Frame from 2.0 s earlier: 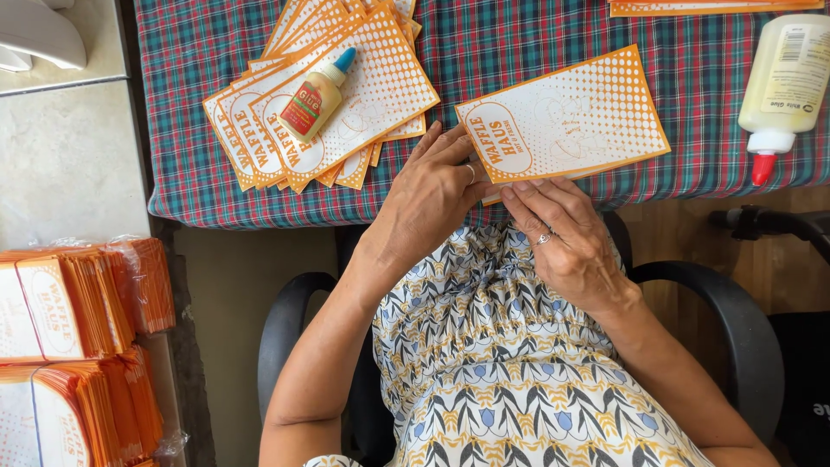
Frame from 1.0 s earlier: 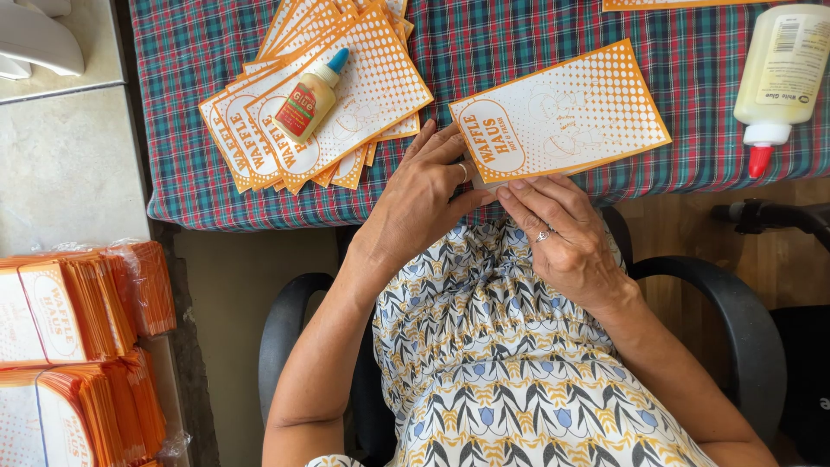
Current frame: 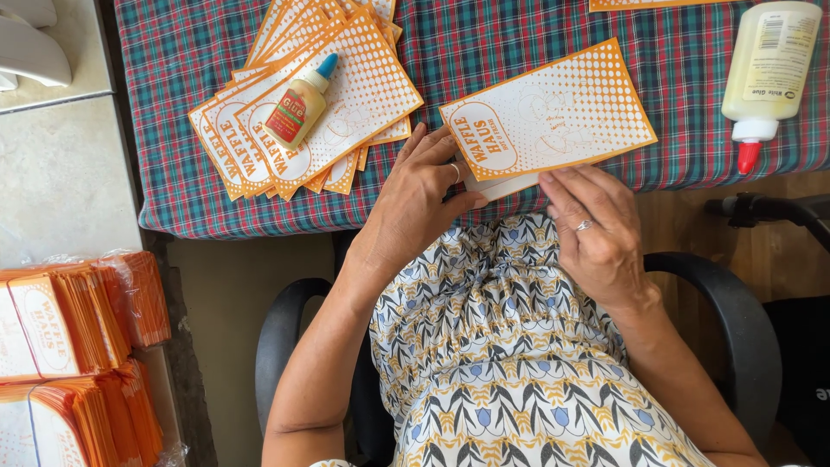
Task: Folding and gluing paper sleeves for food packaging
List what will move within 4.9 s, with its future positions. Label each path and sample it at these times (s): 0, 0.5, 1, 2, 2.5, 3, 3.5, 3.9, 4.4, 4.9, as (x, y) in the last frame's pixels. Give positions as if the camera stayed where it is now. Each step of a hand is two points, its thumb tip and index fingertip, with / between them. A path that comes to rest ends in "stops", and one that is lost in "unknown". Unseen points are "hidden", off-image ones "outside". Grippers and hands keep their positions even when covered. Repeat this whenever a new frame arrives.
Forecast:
right hand: (554, 203)/(539, 177) (555, 201)/(539, 178) (565, 205)/(571, 167) (615, 195)/(615, 161) (552, 211)/(548, 180) (611, 193)/(607, 159) (593, 194)/(588, 164) (603, 195)/(594, 161) (661, 186)/(651, 157) (547, 209)/(543, 179)

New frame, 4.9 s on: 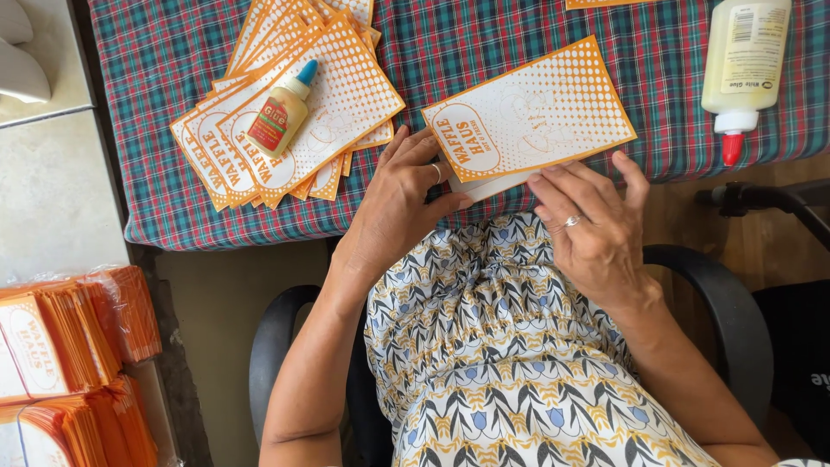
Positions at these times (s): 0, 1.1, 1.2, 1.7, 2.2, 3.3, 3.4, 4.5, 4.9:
orange and white paper sleeve: (529, 112) (533, 109) (539, 108) (517, 121) (514, 117) (504, 102) (503, 102) (507, 121) (509, 116)
large glue bottle with red nozzle: (744, 69) (744, 69) (744, 69) (744, 69) (797, 47) (702, 46) (707, 66) (527, 182) (725, 82)
left hand: (482, 204)/(466, 169) (478, 195)/(469, 165) (472, 195)/(462, 157) (550, 134)/(556, 102) (561, 121)/(539, 129) (576, 147)/(530, 72) (575, 147)/(529, 70) (542, 97)/(551, 93) (556, 132)/(557, 119)
right hand: (534, 208)/(529, 178) (578, 190)/(609, 147) (579, 190)/(615, 137) (693, 127)/(690, 122) (748, 67)/(813, 17) (668, 58)/(736, 20) (673, 81)/(743, 36) (515, 196)/(542, 182) (744, 87)/(763, 50)

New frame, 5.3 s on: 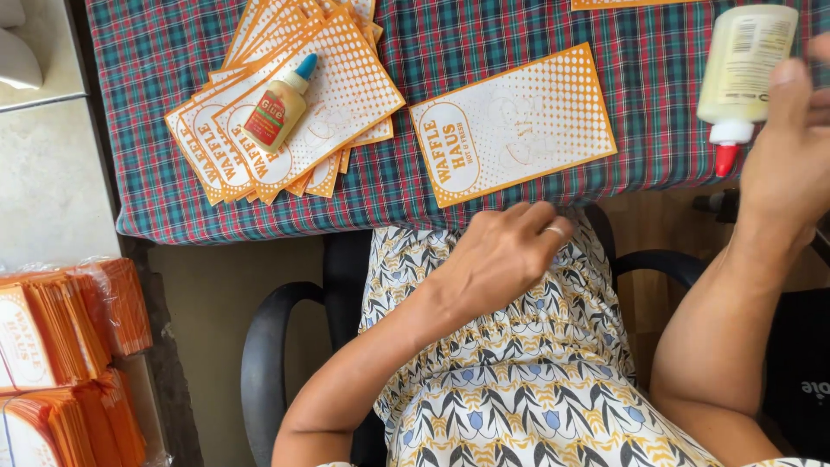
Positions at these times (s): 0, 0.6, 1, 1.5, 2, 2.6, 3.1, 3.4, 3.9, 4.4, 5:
orange and white paper sleeve: (514, 126) (508, 117) (512, 111) (513, 111) (514, 111) (513, 113) (513, 114) (515, 115) (513, 113) (517, 119) (521, 172)
left hand: (543, 226)/(554, 228) (455, 199)/(471, 178) (455, 189)/(463, 168) (456, 188)/(464, 169) (465, 203)/(467, 172) (470, 175)/(457, 185) (442, 194)/(453, 171) (441, 193)/(451, 174) (458, 168)/(440, 187) (459, 182)/(455, 169) (434, 226)/(449, 214)
right hand: (785, 65)/(776, 111) (598, 148)/(592, 151) (594, 146)/(591, 149) (598, 142)/(593, 149) (598, 154)/(592, 86) (603, 160)/(588, 57) (609, 161)/(590, 59) (609, 156)/(593, 58) (609, 159)/(594, 62) (582, 181)/(573, 131) (609, 181)/(607, 194)

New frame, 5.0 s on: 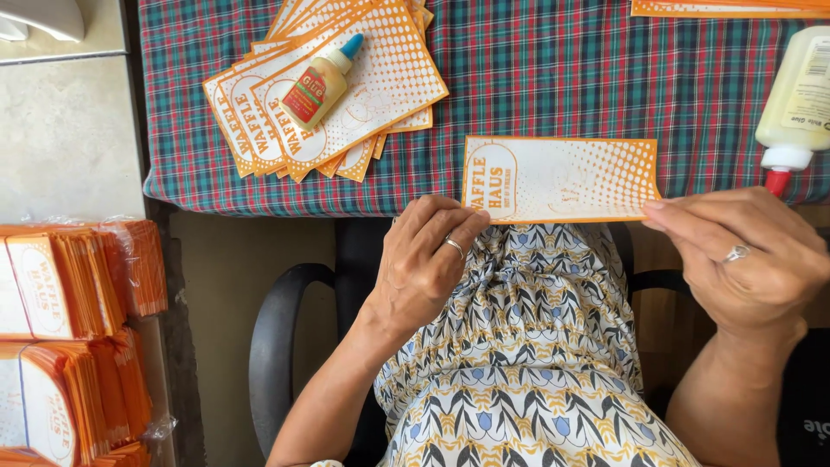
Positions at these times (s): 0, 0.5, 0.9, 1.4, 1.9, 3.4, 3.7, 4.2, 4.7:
orange and white paper sleeve: (560, 179) (561, 144) (554, 141) (551, 140) (559, 136) (548, 145) (547, 150) (244, 147) (266, 32)
left hand: (466, 224)/(483, 214) (476, 196)/(483, 175) (484, 211)/(484, 189) (482, 191)/(479, 186) (614, 168)/(626, 119) (581, 216)/(490, 94) (559, 219)/(549, 138) (211, 127)/(208, 95) (214, 110)/(217, 55)
right hand: (650, 197)/(646, 209) (663, 160)/(647, 176) (621, 176)/(628, 172) (617, 195)/(635, 91) (633, 194)/(632, 96) (628, 193)/(644, 88) (654, 191)/(661, 83) (527, 72)/(509, 31) (342, 97)/(319, 81)

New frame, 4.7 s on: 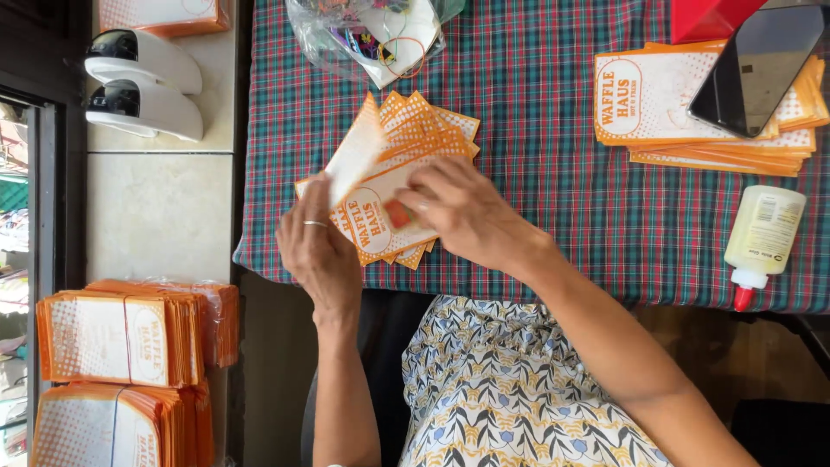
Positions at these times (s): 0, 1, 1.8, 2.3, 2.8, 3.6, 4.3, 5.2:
orange and white paper sleeve: (353, 153) (381, 188) stops
orange and white paper sleeve: (669, 95) (674, 87) (608, 191) (618, 201) (606, 195) (613, 198) (588, 176) (582, 179)
large glue bottle with red nozzle: (763, 240) (763, 240) (763, 240) (753, 230) outside (750, 230) (744, 216) (735, 255)
small glue bottle with blue cap: (407, 208) (436, 181) stops
right hand: (413, 212)/(398, 202) (654, 131)/(657, 103) (591, 233)/(595, 223) (734, 241)/(805, 212) outside (724, 241)/(780, 227) (728, 220)/(776, 221) (719, 258)/(765, 255)

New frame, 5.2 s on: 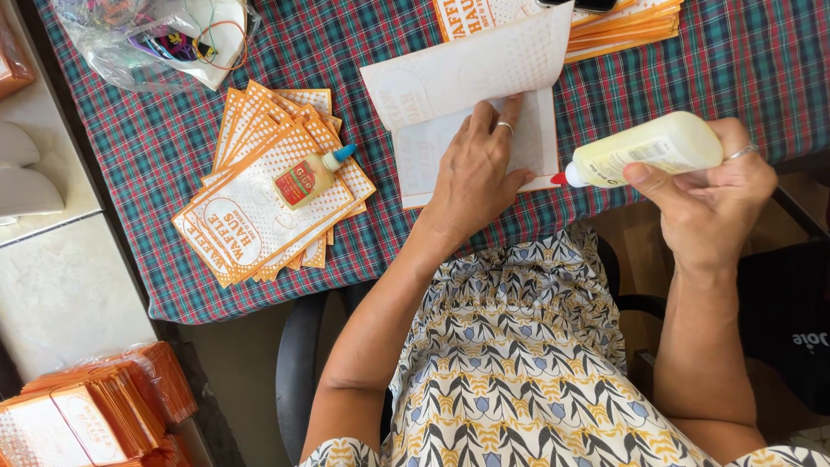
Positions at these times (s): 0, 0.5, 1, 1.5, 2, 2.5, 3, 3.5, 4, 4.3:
orange and white paper sleeve: (469, 119) (469, 115) (469, 109) (474, 128) (476, 145) (477, 144) (480, 141) (480, 146) (476, 146) (486, 171)
large glue bottle with red nozzle: (642, 152) (575, 177) (478, 180) (684, 72) (694, 69) stops
left hand: (530, 174)/(515, 91) (506, 123)/(502, 149) (473, 94)/(518, 132) (541, 174)/(519, 149) (456, 220)/(467, 215) (430, 204)/(441, 188) (433, 198)/(439, 187) (475, 138)/(485, 103) (427, 157)/(410, 125) (503, 248)/(504, 169)
right hand: (628, 161)/(673, 142) (567, 184)/(606, 171) (485, 194)/(515, 168) (689, 46)/(730, 6) (593, 127)/(598, 133) (543, 184)/(538, 179) (551, 186)/(539, 117) (553, 187)/(541, 88) (569, 95)/(556, 63) (540, 32)/(512, 5)

